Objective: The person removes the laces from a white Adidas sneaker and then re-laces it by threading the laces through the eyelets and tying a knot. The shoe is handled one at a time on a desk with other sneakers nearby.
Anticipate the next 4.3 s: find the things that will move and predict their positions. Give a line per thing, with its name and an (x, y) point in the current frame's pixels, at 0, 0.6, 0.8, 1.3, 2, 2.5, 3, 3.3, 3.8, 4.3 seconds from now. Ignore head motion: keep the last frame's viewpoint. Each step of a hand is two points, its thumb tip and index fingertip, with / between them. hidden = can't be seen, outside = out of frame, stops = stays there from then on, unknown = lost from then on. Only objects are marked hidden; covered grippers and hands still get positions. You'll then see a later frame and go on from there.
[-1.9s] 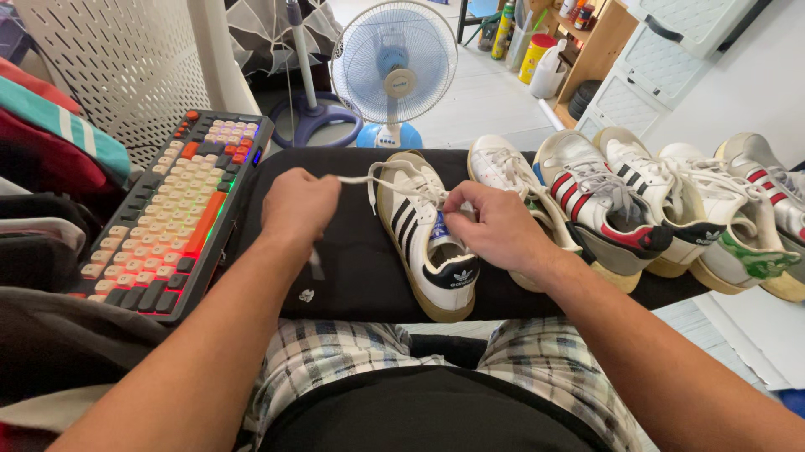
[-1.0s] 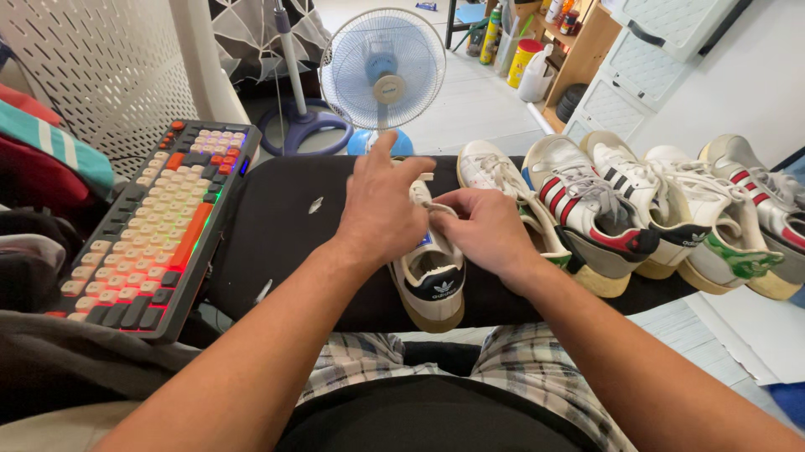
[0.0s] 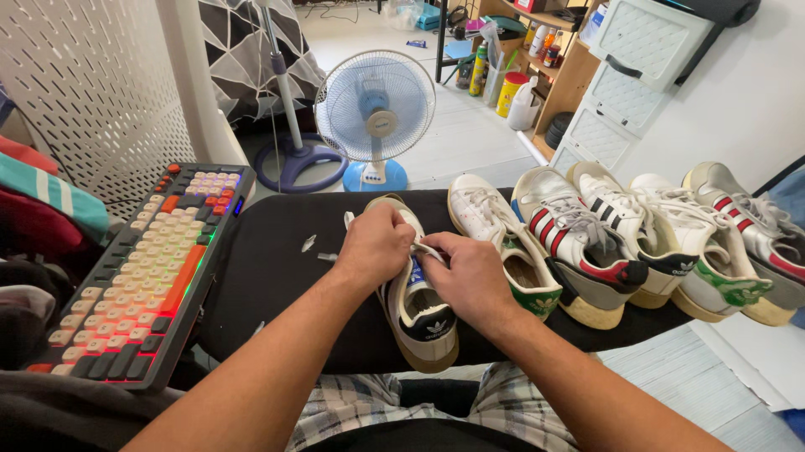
white shoelace: (411, 234) (412, 235) (411, 237) (403, 244) (396, 244) (396, 244) (392, 247) (393, 242) (400, 245) (400, 244)
left hand: (407, 227)/(401, 230) (403, 222)/(397, 224) (408, 229)/(415, 227) (412, 273)/(387, 226) (391, 281)/(374, 262) (370, 258)/(375, 250) (375, 277)/(373, 264) (372, 257)/(367, 255) (398, 223)/(398, 217) (387, 201)/(391, 205)

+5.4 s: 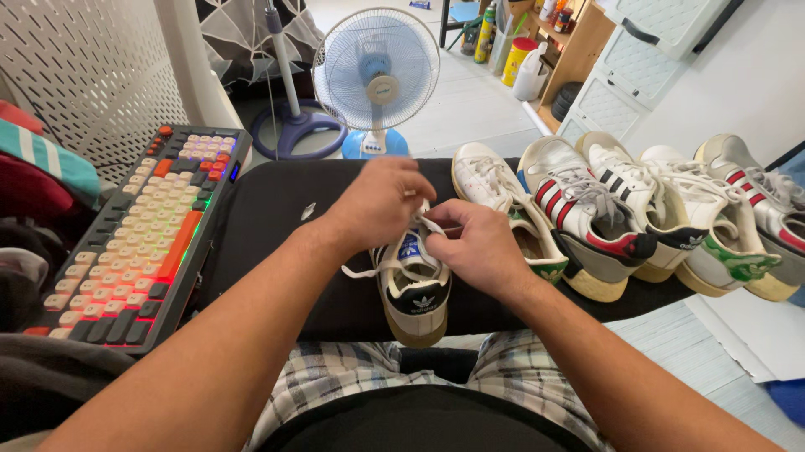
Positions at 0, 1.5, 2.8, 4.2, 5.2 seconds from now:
white shoelace: (416, 222) (408, 211) (410, 207) (386, 214) (410, 214)
left hand: (416, 201)/(427, 194) (387, 165)/(388, 172) (405, 188)/(403, 179) (252, 224)/(219, 214) (398, 213)/(394, 216)
right hand: (431, 239)/(427, 217) (433, 236)/(427, 215) (426, 228)/(428, 208) (417, 225)/(419, 209) (422, 231)/(418, 228)

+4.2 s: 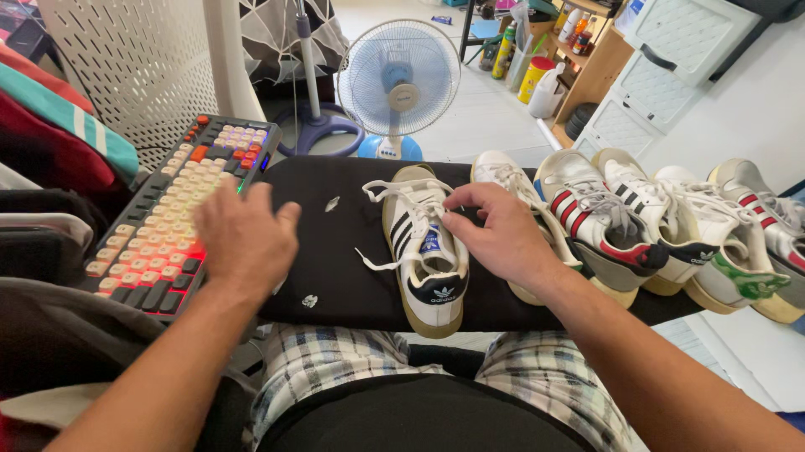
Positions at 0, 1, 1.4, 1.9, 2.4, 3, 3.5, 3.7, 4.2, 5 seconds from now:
white shoelace: (419, 207) (441, 209) (434, 211) (432, 210) (436, 209) (428, 216) (429, 212) stops
left hand: (293, 208)/(263, 197) (429, 207)/(423, 211) (423, 199)/(430, 210) (424, 197)/(429, 214) (435, 215)/(429, 214) (417, 178)/(424, 199) (426, 227)/(419, 227) (417, 242)/(408, 238) (395, 189)/(406, 195) (419, 217)/(413, 227)
right hand: (448, 218)/(450, 205) (451, 225)/(447, 222) (433, 225)/(438, 226) (430, 225)/(441, 238) (438, 227)/(443, 230) (432, 232)/(444, 234) stops

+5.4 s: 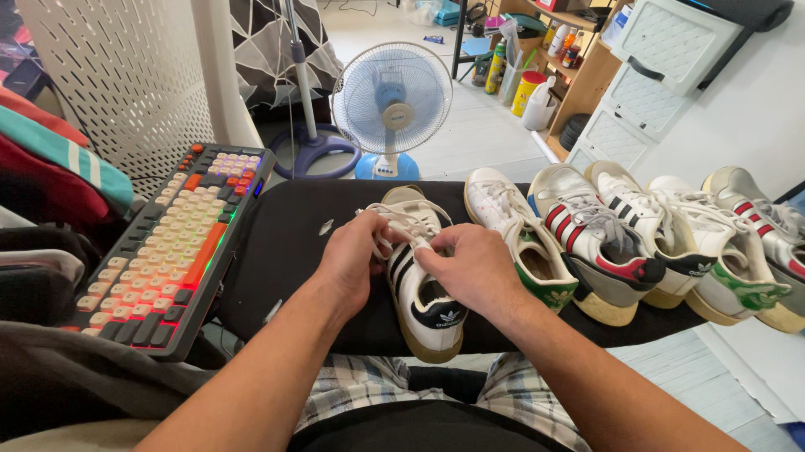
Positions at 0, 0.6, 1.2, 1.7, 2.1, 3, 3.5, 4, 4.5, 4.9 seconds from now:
white shoelace: (407, 226) (414, 225) (400, 229) (399, 227) (399, 227) (435, 224) (431, 216) (440, 220) (432, 217) (439, 218)
left hand: (383, 224)/(395, 231) (409, 233)/(406, 240) (343, 239)/(328, 226) (205, 238)/(157, 259) (272, 230)/(233, 215) (418, 229)/(430, 228) (423, 217)/(417, 219) (430, 230)/(435, 229) (417, 200)/(414, 195) (429, 230)/(432, 227)
right hand: (419, 253)/(432, 252) (419, 252)/(429, 259) (408, 246)/(426, 235) (447, 200)/(457, 180) (428, 240)/(432, 218) (434, 246)/(436, 228) (439, 242)/(436, 227) stops

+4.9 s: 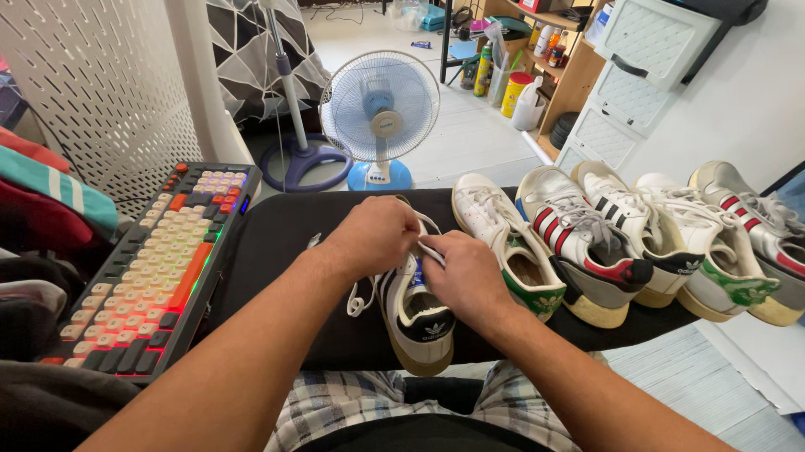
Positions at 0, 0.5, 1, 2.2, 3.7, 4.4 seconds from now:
left hand: (410, 242)/(414, 238) (384, 208)/(379, 195) (402, 224)/(403, 216) (393, 208)/(402, 186) (393, 207)/(389, 208) (411, 210)/(410, 211)

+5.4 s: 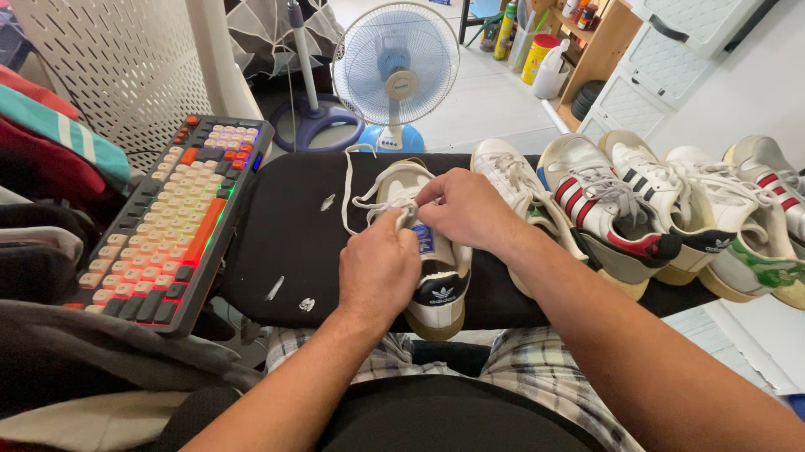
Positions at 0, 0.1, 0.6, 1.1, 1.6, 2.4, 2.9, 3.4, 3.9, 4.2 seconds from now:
white shoelace: (398, 202) (399, 202) (419, 201) (438, 201) (408, 207) (405, 206) (401, 202) (399, 205) (419, 201) (397, 205)
left hand: (403, 233)/(406, 213) (411, 234)/(410, 228) (422, 239)/(414, 233) (417, 237)/(410, 236) (411, 233)/(405, 237) (407, 239)/(409, 237) (404, 240)/(405, 241) stops
right hand: (424, 211)/(421, 201) (426, 208)/(421, 211) (436, 165)/(433, 173) (642, 120)/(646, 134) (419, 206)/(413, 200) (424, 219)/(420, 210) (416, 194)/(423, 194) (424, 220)/(404, 218) (430, 170)/(420, 166) (410, 211)/(403, 207)

